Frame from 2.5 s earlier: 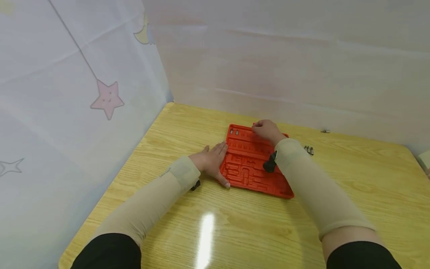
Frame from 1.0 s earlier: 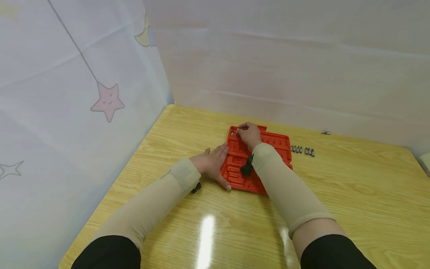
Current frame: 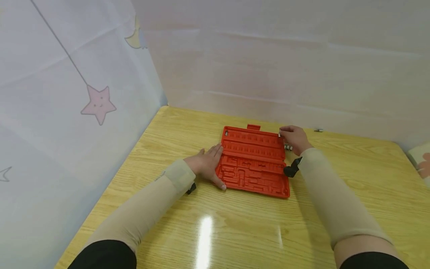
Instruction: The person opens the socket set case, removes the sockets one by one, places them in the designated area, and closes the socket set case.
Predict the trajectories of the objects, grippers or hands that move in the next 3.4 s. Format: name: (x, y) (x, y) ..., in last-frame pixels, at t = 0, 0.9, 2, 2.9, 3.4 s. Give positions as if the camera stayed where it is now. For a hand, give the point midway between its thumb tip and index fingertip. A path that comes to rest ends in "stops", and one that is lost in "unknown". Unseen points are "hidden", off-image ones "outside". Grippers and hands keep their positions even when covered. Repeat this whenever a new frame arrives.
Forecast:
small silver bit socket: (280, 135) (309, 144) (307, 151) stops
right hand: (275, 129) (304, 140) (308, 148) (270, 132) (240, 127)

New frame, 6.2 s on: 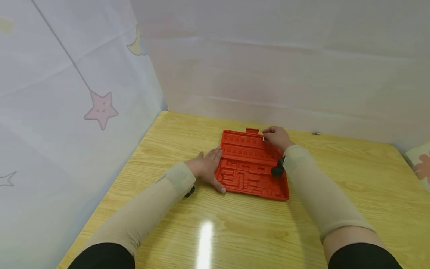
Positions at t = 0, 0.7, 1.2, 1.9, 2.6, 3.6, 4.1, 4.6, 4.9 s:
small silver bit socket: (263, 138) (290, 143) (307, 149) (309, 155) (308, 155) (315, 155) stops
right hand: (257, 133) (284, 137) (301, 143) (303, 150) (303, 152) (312, 155) (281, 182) (280, 182) unknown

